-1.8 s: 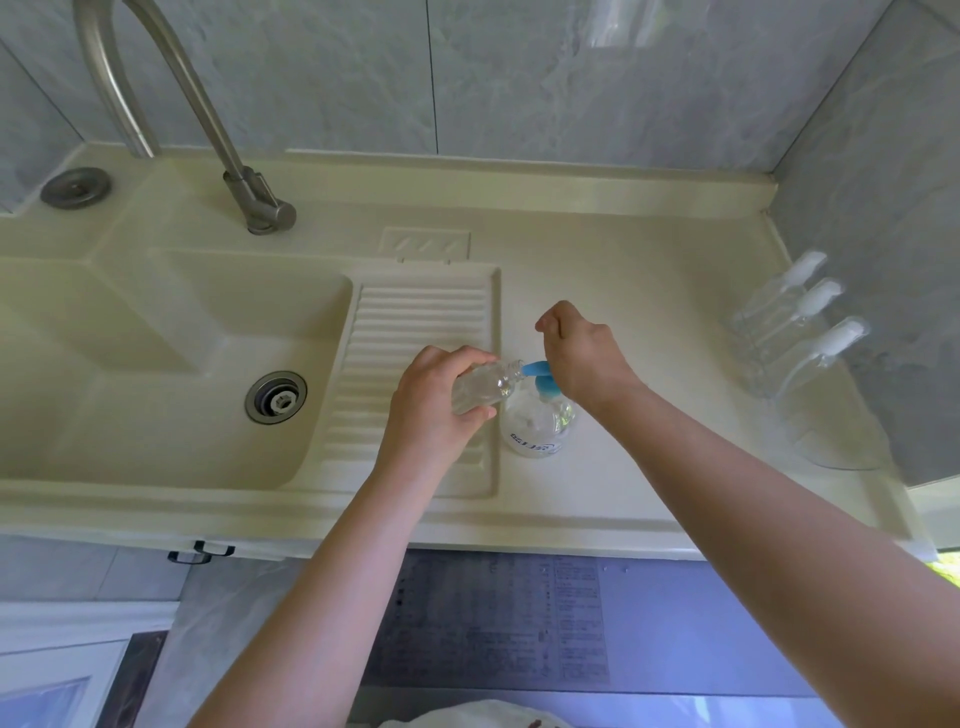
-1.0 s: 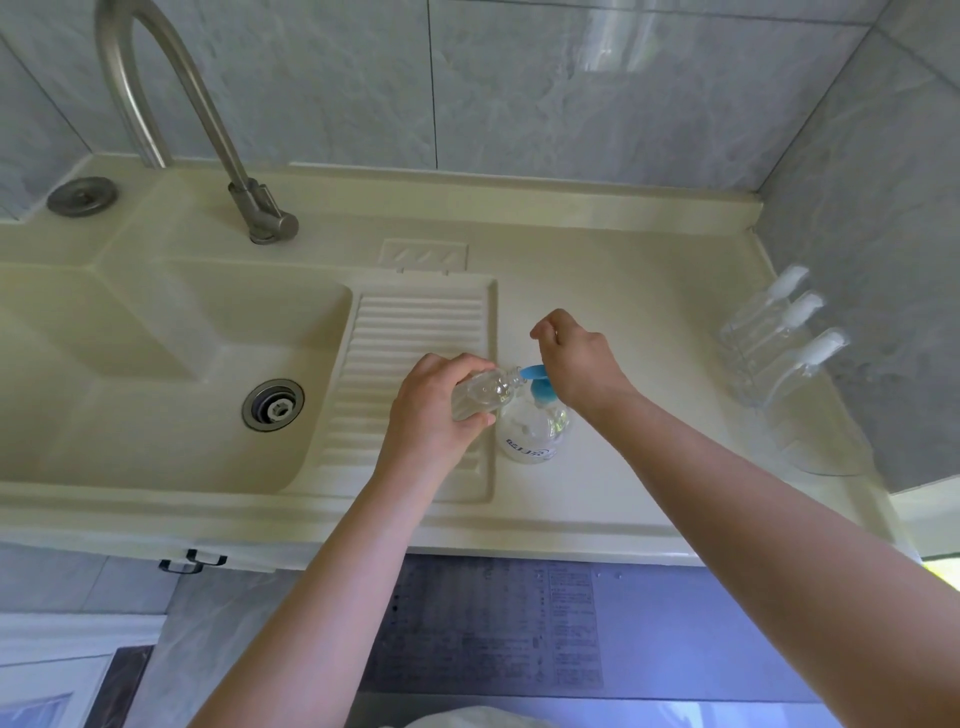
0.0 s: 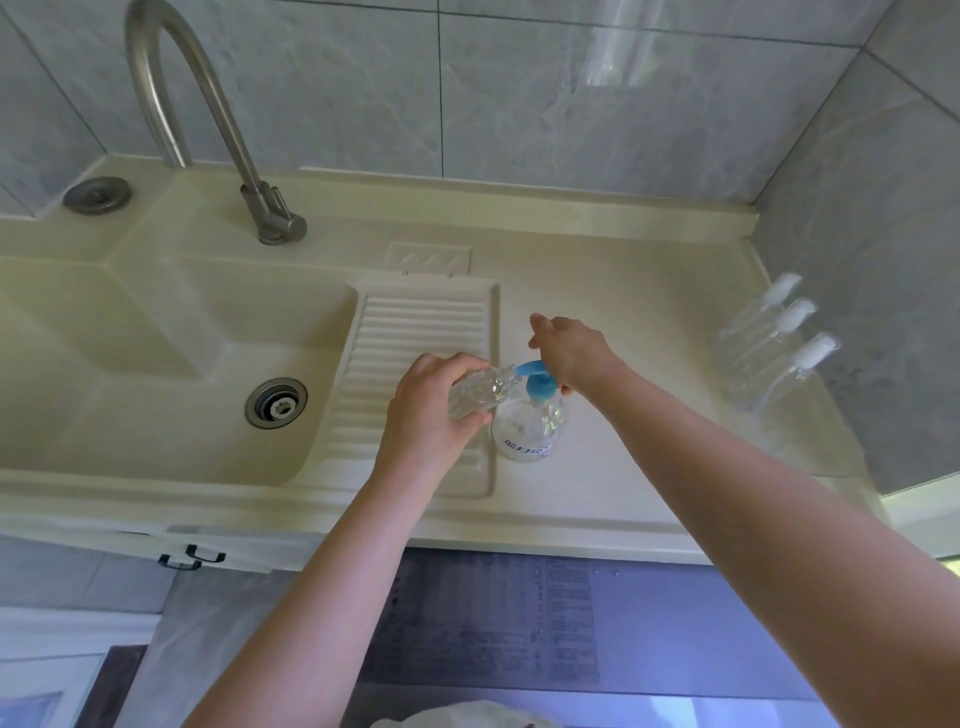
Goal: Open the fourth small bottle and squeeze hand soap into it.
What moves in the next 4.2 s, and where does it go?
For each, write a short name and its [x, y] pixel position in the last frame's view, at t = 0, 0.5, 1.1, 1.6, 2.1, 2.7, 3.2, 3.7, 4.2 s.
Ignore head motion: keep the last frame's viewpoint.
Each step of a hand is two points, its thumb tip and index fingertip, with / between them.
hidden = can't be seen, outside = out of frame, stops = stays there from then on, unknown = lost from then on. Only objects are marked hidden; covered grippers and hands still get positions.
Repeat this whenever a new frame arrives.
right hand: [547, 327]/[537, 347] [547, 316]/[536, 344] [547, 325]/[537, 342] [545, 326]/[537, 345] [530, 313]/[531, 340] stops

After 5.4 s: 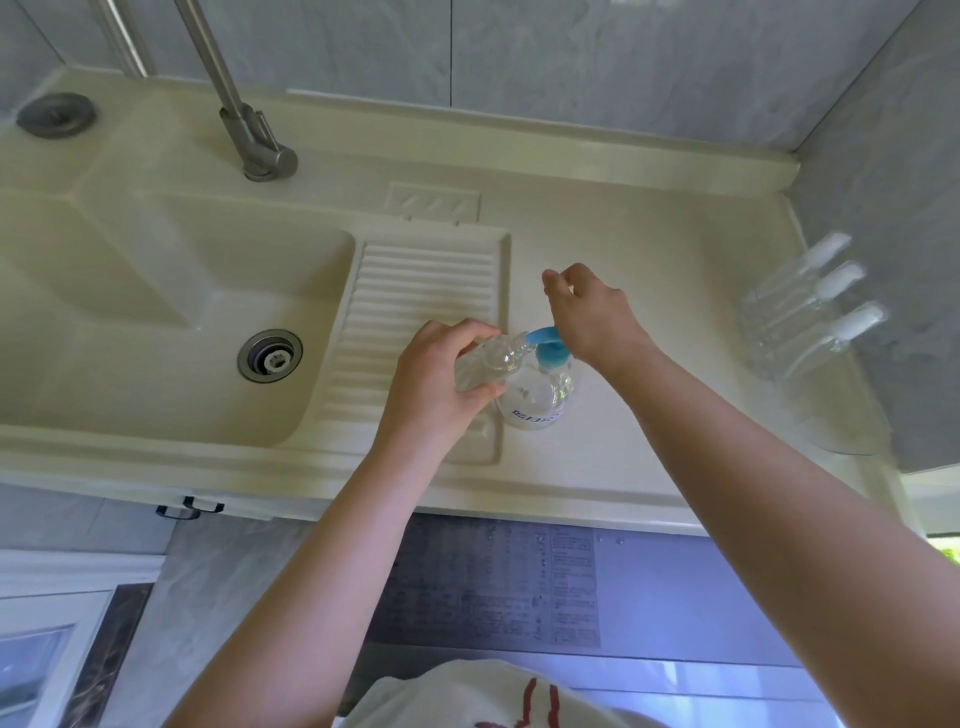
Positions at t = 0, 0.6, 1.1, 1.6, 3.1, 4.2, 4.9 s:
right hand: [551, 270]/[552, 294] [555, 346]/[552, 338] [558, 343]/[557, 335] [553, 274]/[536, 320] [553, 269]/[549, 320] [558, 278]/[547, 325] [553, 270]/[544, 324]

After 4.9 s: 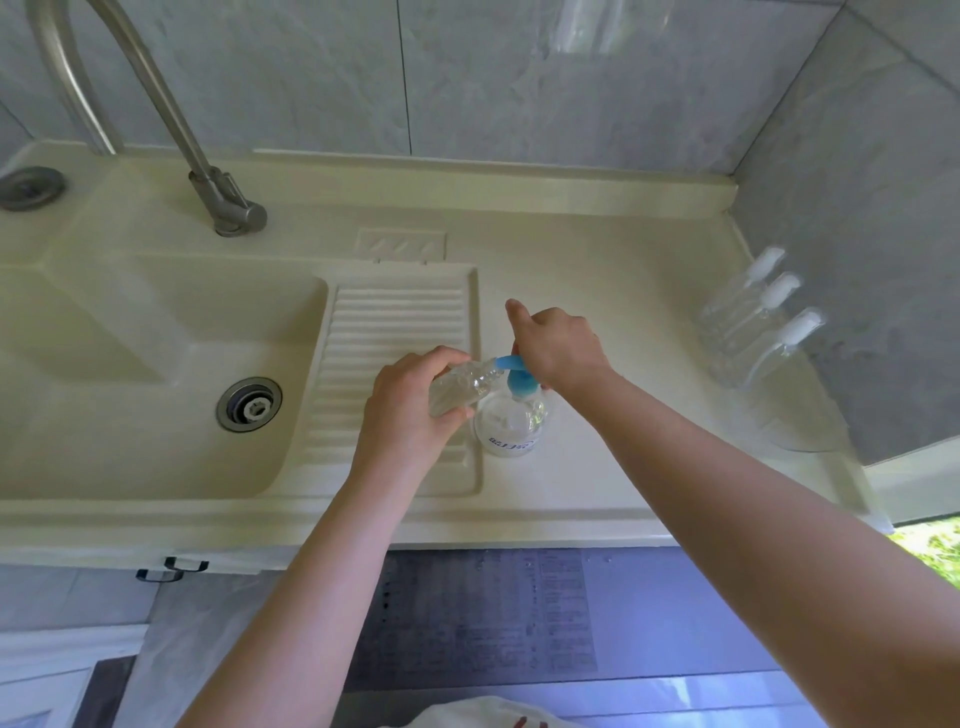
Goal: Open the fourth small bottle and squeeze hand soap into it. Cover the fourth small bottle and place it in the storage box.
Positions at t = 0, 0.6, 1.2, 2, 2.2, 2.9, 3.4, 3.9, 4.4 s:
small clear bottle: [458, 387] [457, 390] [454, 414] [543, 442] [559, 449] [558, 447] [559, 445] [558, 437] [524, 422]
white spray cap with tube: hidden hidden hidden [673, 468] [669, 465] [657, 454] [672, 456] [739, 373] [792, 298]
hand soap bottle with blue pump: [511, 417] [511, 416] [523, 439] stops
left hand: [471, 410]/[471, 362] [476, 413]/[474, 369] [487, 432]/[467, 393] [572, 460]/[549, 408] [585, 468]/[565, 414] [586, 463]/[561, 407] [586, 459]/[564, 405] [589, 451]/[567, 394] [560, 438]/[534, 390]
right hand: [514, 302]/[512, 353] [519, 309]/[512, 357] [563, 310]/[548, 341] [679, 425]/[654, 400] [664, 447]/[636, 415] [656, 465]/[636, 452] [679, 470]/[660, 457] [721, 357]/[711, 348] [782, 245]/[755, 269]

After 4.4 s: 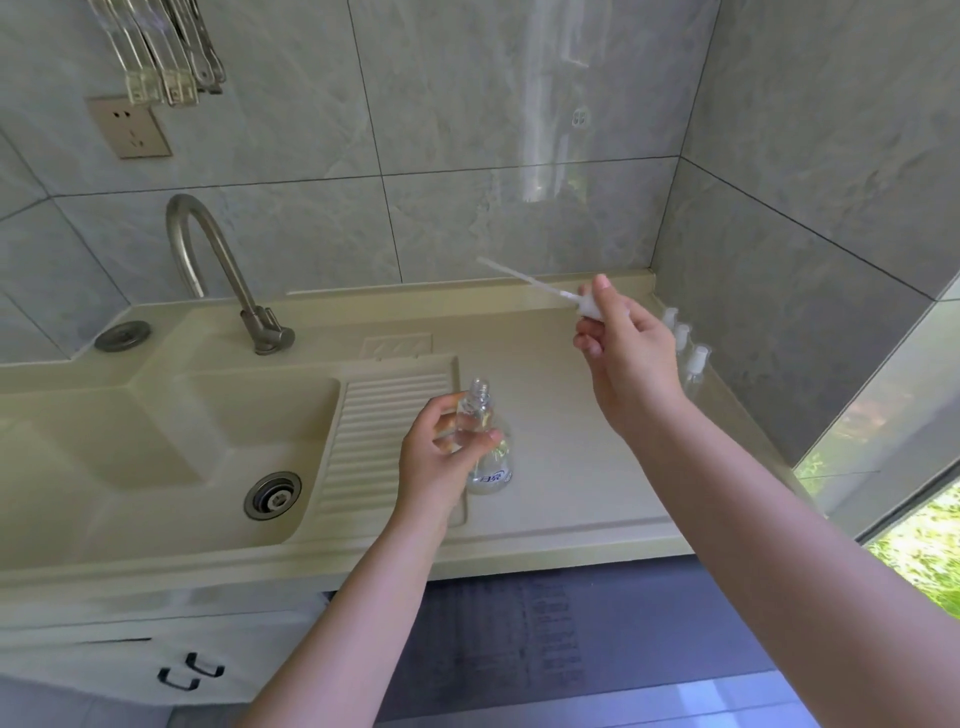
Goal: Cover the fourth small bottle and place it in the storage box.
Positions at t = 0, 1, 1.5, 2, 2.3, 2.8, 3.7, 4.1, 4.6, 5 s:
small clear bottle: [471, 425] [457, 411] [474, 397] [476, 390] [480, 389] [487, 384] [509, 382] [513, 385] [539, 392] [582, 401]
white spray cap with tube: [593, 308] [559, 312] [504, 335] [499, 336] [502, 331] [510, 329] [528, 322] [527, 323] [554, 327] [599, 328]
left hand: [498, 433]/[475, 402] [488, 420]/[466, 387] [499, 406]/[486, 369] [499, 393]/[488, 352] [503, 391]/[490, 348] [511, 388]/[497, 347] [534, 377]/[519, 340] [536, 379]/[523, 343] [563, 386]/[547, 356] [610, 389]/[587, 361]
right hand: [594, 285]/[584, 300] [536, 309]/[538, 308] [508, 356]/[500, 306] [475, 325]/[528, 331] [494, 257]/[494, 312] [514, 258]/[518, 262] [520, 313]/[510, 257] [522, 307]/[522, 262] [543, 320]/[545, 281] [581, 331]/[590, 300]

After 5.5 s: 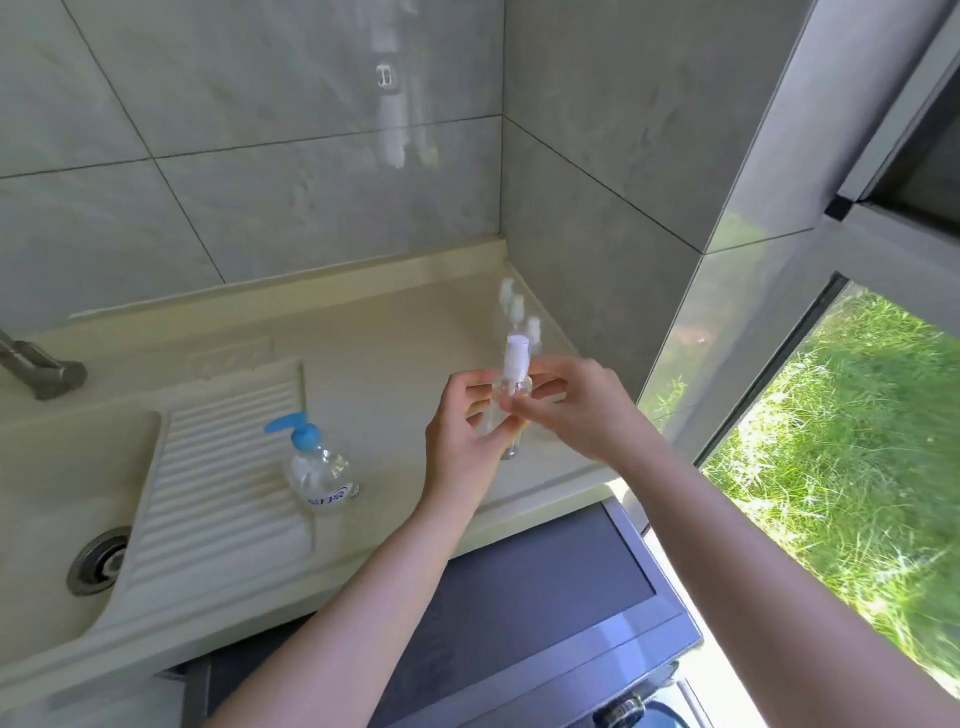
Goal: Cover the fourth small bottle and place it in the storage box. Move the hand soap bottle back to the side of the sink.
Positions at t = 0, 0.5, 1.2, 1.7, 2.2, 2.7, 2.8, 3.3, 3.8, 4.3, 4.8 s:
small clear bottle: [510, 413] [563, 370] [542, 393] stops
white spray cap with tube: [516, 359] [574, 331] [547, 358] stops
hand soap bottle with blue pump: [321, 473] [321, 473] [321, 473] [321, 473] [321, 473] [321, 473] [321, 473] [319, 472] [321, 470] [313, 464] [214, 416]
left hand: [531, 406]/[500, 377] [521, 408]/[511, 375] [516, 408]/[512, 384] [515, 403]/[511, 378] [501, 405]/[495, 378] [377, 423]/[363, 383] [327, 441]/[315, 398] [121, 530]/[131, 507] [154, 530]/[161, 517] [193, 519]/[200, 496] [171, 461]/[177, 432]
right hand: [502, 402]/[507, 395] [562, 361]/[569, 358] [538, 384]/[549, 369] [544, 389]/[554, 366] [552, 371]/[558, 323] [426, 414]/[409, 360] [392, 436]/[372, 380] [298, 499]/[340, 430] [305, 494]/[352, 427] [299, 496]/[324, 420] [186, 445]/[228, 370]

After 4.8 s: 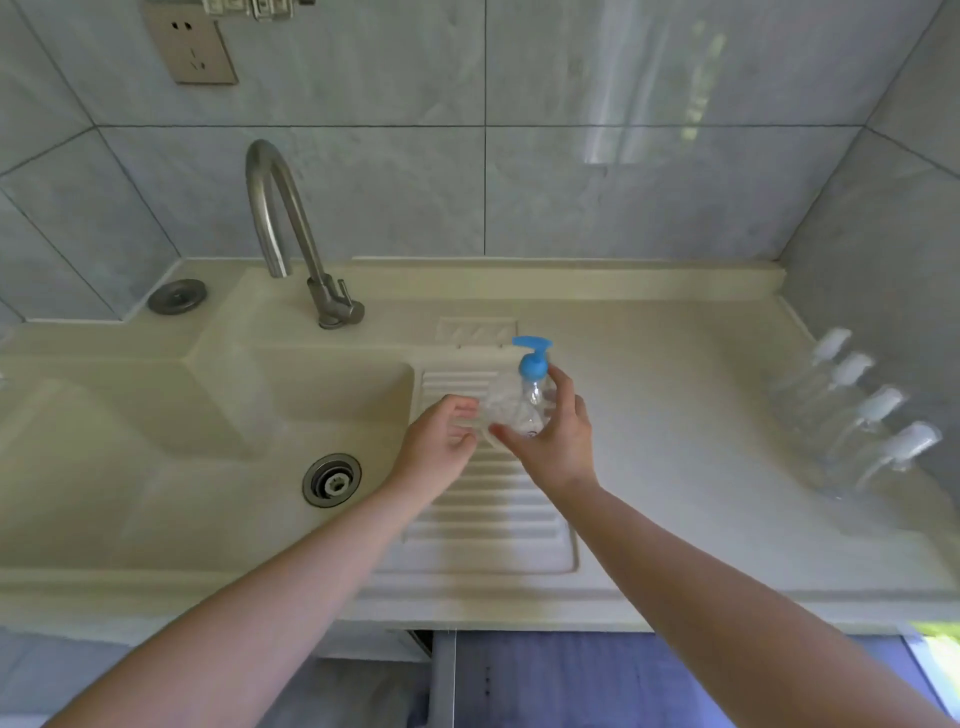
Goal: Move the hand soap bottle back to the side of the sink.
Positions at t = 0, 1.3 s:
hand soap bottle with blue pump: [518, 402] [398, 297]
left hand: [470, 434]/[478, 407] [385, 313]/[386, 297]
right hand: [494, 426]/[543, 361] [388, 312]/[417, 269]

